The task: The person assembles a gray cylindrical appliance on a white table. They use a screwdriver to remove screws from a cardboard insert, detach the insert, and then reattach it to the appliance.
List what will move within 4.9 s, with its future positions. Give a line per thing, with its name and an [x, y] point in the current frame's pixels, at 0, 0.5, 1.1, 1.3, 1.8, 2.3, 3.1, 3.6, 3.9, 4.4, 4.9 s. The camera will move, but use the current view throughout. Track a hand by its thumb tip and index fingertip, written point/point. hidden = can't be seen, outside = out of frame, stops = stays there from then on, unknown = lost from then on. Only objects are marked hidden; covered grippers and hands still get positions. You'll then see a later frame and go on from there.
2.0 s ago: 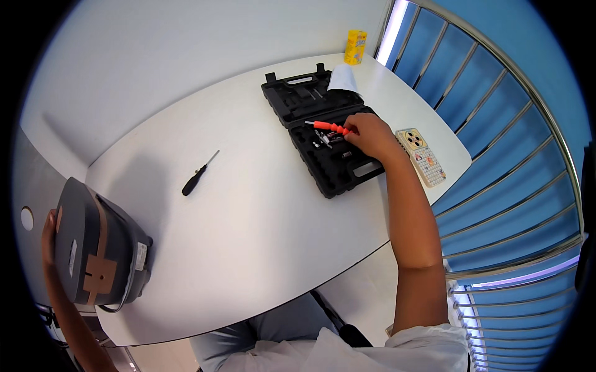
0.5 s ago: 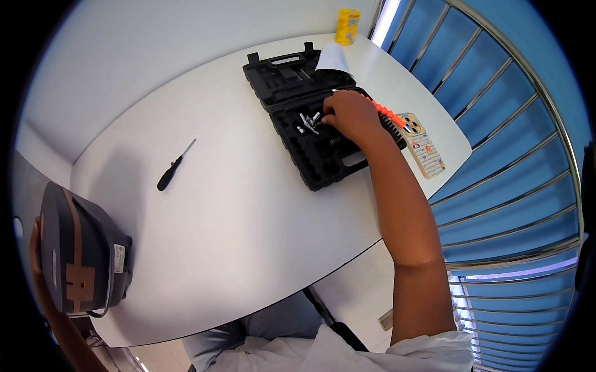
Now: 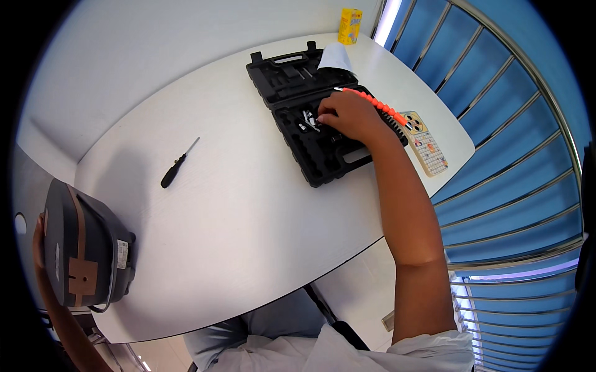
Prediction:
gray rice cooker: [88, 246] [88, 246] [88, 246] [85, 243] [84, 237] [80, 242] [72, 257] stops
long metal screwdriver bit: hidden [325, 127] [322, 106] [304, 103] [103, 233] [98, 239] [97, 238] [95, 239] [97, 241] [99, 237] [98, 242]
left hand: [43, 218]/[54, 217] [43, 218]/[55, 216] [40, 220]/[52, 217] [40, 216]/[51, 215] [47, 202]/[58, 203] stops
right hand: [326, 117]/[326, 115] [334, 126]/[333, 124] [336, 101]/[336, 103] [320, 103]/[319, 101] [113, 229]/[114, 228] [105, 241]/[101, 235] [104, 244]/[101, 239] [102, 244]/[101, 242] [105, 246]/[103, 242] [105, 241]/[105, 239] [101, 242]/[102, 242]

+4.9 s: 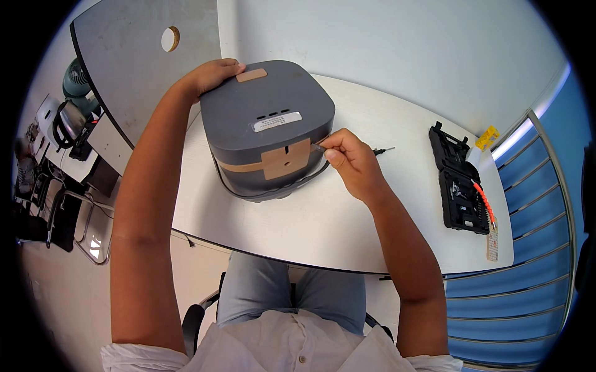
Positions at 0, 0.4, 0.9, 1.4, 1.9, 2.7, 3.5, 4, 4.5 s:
long metal screwdriver bit: [318, 147] [318, 147] [318, 147] [318, 147] [320, 154] [312, 161] [313, 163] [318, 166] [330, 166]
left hand: [246, 65]/[244, 78] [245, 65]/[245, 76] [246, 66]/[245, 76] [245, 66]/[243, 76] [248, 63]/[237, 58] [283, 95]/[268, 68] stops
right hand: [326, 151]/[323, 151] [326, 152]/[320, 151] [328, 146]/[324, 143] [327, 146]/[321, 150] [328, 159]/[327, 157] [319, 162]/[318, 161] [317, 166]/[318, 162] [324, 164]/[317, 166] [326, 171]/[321, 167]

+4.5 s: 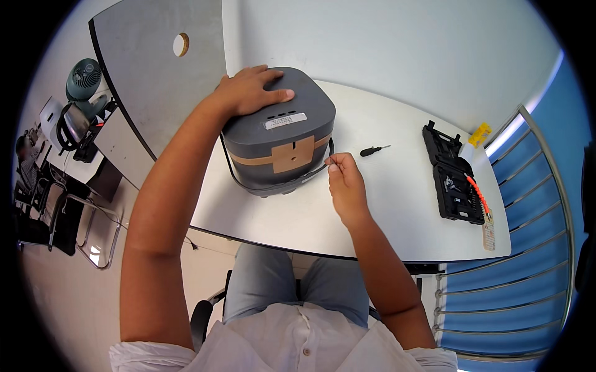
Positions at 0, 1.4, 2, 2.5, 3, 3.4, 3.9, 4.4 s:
long metal screwdriver bit: [331, 162] [323, 147] [320, 145] [319, 145] [318, 148] stops
right hand: [328, 166]/[323, 163] [325, 153]/[327, 147] [324, 149]/[325, 144] [325, 145]/[322, 145] [322, 151]/[321, 147] [323, 148]/[318, 148] [317, 146]/[321, 147] [320, 141]/[322, 147]

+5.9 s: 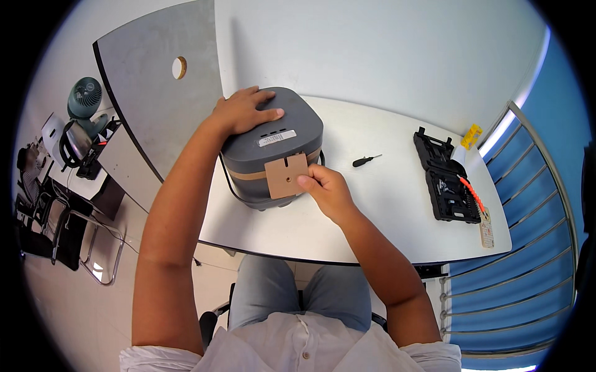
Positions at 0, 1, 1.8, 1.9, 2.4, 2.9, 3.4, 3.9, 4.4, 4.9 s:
tan plastic hinge cover: [287, 176] [329, 180] [315, 208] [306, 212] [309, 225] [309, 220] [301, 221] [301, 216] [294, 217] [296, 215]
long metal screwdriver bit: hidden [355, 185] [386, 175] [390, 173] [402, 169] [395, 174] [396, 179] stops
right hand: [297, 179]/[300, 182] [344, 187]/[340, 182] [330, 219]/[336, 209] [364, 184]/[371, 172] [401, 171]/[402, 169] [398, 176]/[399, 173] [319, 213]/[317, 198] [301, 237]/[299, 201] [302, 232]/[302, 202] [302, 230]/[304, 197]

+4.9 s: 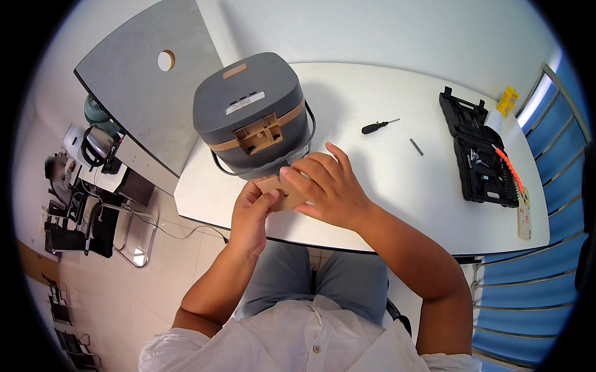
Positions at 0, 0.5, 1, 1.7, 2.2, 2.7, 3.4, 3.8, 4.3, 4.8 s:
tan plastic hinge cover: [279, 193] [265, 146] [275, 141] [268, 140] [270, 139] [268, 139] [268, 139] [268, 139] [272, 139] [310, 135]
left hand: [274, 191]/[274, 180] [216, 135]/[199, 109] [222, 128]/[229, 114] [255, 149]/[230, 113] [257, 151]/[231, 113] [270, 167]/[213, 116] [264, 156]/[223, 120] [264, 151]/[226, 122] [231, 140]/[230, 123] [240, 136]/[248, 109]
right hand: [299, 208]/[286, 171] [286, 162]/[280, 145] [286, 156]/[278, 141] [282, 156]/[279, 137] [285, 159]/[293, 147] [284, 155]/[293, 151] [286, 151]/[293, 146] [286, 149]/[291, 144] [259, 171]/[288, 143] [297, 164]/[319, 135]

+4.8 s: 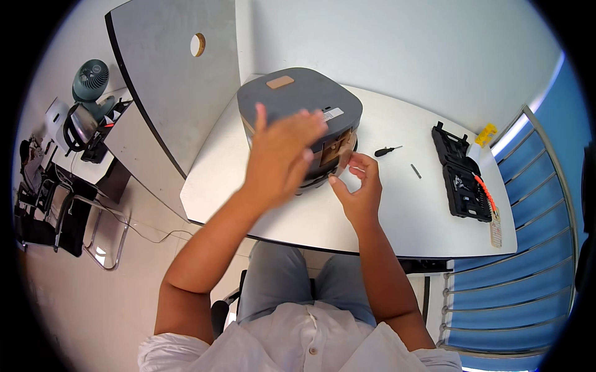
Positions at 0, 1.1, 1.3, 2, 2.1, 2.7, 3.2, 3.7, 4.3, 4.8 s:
gray rice cooker: [300, 128] [301, 130] [301, 130] [301, 130] [300, 130] [294, 129] [294, 129] [297, 130] [291, 127] [284, 127]
tan plastic hinge cover: [346, 153] [343, 151] [338, 149] [345, 148] [344, 150] [330, 148] [330, 148] [331, 148] [328, 143] [367, 127]
left hand: [304, 147]/[317, 123] [310, 82]/[298, 82] [309, 82]/[297, 82] [309, 82]/[296, 80] [308, 82]/[295, 79] [303, 81]/[291, 78] [305, 87]/[291, 77] [308, 88]/[292, 78] [301, 81]/[290, 73] [225, 133]/[229, 111]
right hand: [330, 179]/[352, 155] [323, 172]/[356, 147] [319, 171]/[352, 147] [323, 171]/[358, 146] [324, 172]/[358, 147] [316, 171]/[347, 144] [314, 170]/[346, 143] [317, 171]/[352, 141] [315, 166]/[351, 134] [362, 133]/[355, 130]

